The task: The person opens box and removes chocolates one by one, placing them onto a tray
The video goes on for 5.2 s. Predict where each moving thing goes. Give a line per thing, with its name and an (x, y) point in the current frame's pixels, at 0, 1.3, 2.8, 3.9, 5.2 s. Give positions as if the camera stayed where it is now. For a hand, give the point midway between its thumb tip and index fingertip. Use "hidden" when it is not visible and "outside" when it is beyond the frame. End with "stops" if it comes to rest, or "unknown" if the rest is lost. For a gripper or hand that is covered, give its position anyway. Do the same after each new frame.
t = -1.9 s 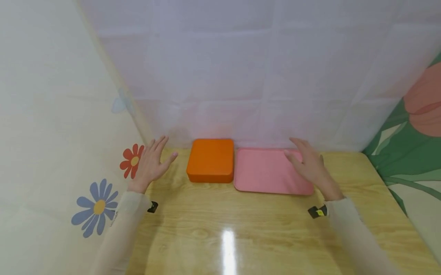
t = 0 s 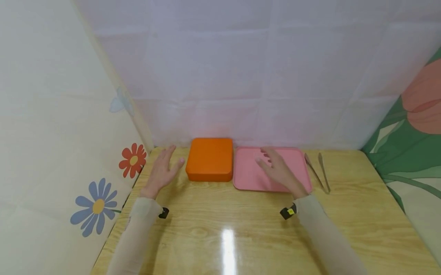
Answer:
left hand: (172, 152) (181, 163) (189, 168) stops
right hand: (251, 153) (238, 155) (229, 152) (224, 153) (221, 156)

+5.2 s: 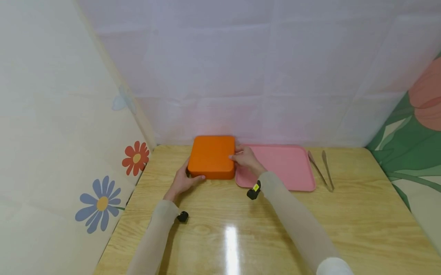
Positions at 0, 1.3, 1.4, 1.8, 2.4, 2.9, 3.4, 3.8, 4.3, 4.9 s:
orange box lid: (212, 154) (211, 154) (211, 154) (210, 155) (208, 159) (206, 162) (206, 169) (207, 173) (206, 178) (207, 186)
left hand: (192, 165) (188, 162) (187, 160) (183, 159) (178, 161) (175, 162) (175, 167) (176, 170) (175, 174) (175, 182)
right hand: (223, 154) (223, 153) (223, 153) (222, 154) (221, 156) (220, 161) (222, 167) (223, 172) (223, 178) (225, 186)

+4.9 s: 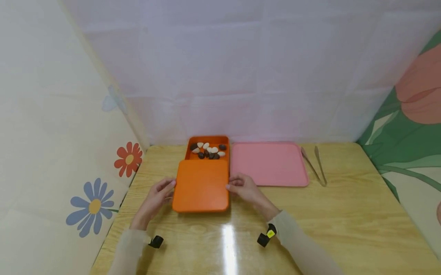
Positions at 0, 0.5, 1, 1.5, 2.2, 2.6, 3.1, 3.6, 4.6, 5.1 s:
orange box lid: (202, 185) (202, 191) (201, 196) (203, 200) stops
left hand: (169, 182) (169, 187) (169, 191) (172, 196) (173, 200) (173, 199) (173, 200) (173, 201) (175, 195) (175, 183)
right hand: (219, 184) (219, 190) (219, 195) (220, 199) (218, 201) (217, 203) (217, 203) (218, 203) (219, 202) (220, 201)

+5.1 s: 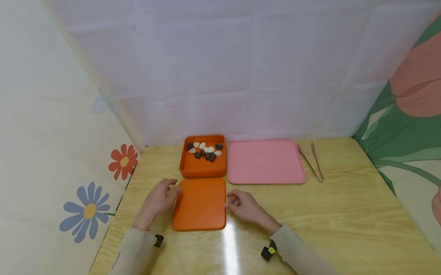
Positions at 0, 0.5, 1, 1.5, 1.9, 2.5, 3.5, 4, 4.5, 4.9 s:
left hand: (172, 184) (173, 172) (176, 164) (178, 162) stops
right hand: (218, 201) (224, 196) (231, 188) (238, 183) (246, 179) (262, 170) (294, 158) (300, 158) (305, 157) (304, 159)

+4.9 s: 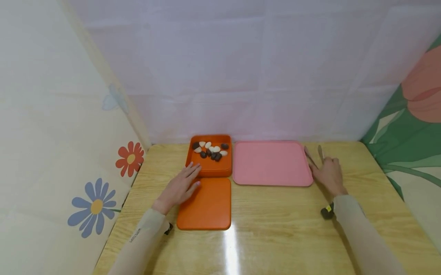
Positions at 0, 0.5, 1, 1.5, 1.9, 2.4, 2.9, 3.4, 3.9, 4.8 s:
metal tongs: (318, 163) (319, 161) (318, 157) (311, 153) (302, 150) (288, 147) (277, 144) (270, 143) (260, 142) (247, 144)
right hand: (310, 162) (312, 163) (310, 160) (302, 156) (294, 154) (280, 150) (271, 147) (263, 146) (257, 147) (240, 148)

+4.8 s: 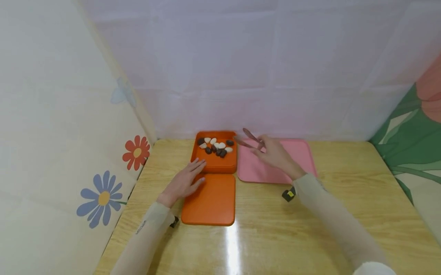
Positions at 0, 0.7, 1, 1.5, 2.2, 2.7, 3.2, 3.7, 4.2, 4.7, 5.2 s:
metal tongs: (253, 142) (243, 145) (240, 147) (237, 149) (234, 153) (232, 153) (231, 155) (233, 154) (237, 151) (243, 149) (252, 145)
dark chocolate piece: (223, 154) (223, 154) (223, 154) (223, 154) (223, 154) (223, 154) (223, 154) (222, 151) (224, 147) (230, 143) (239, 138)
right hand: (246, 146) (236, 148) (232, 151) (228, 151) (227, 155) (227, 158) (227, 160) (225, 157) (228, 153) (235, 150) (243, 146)

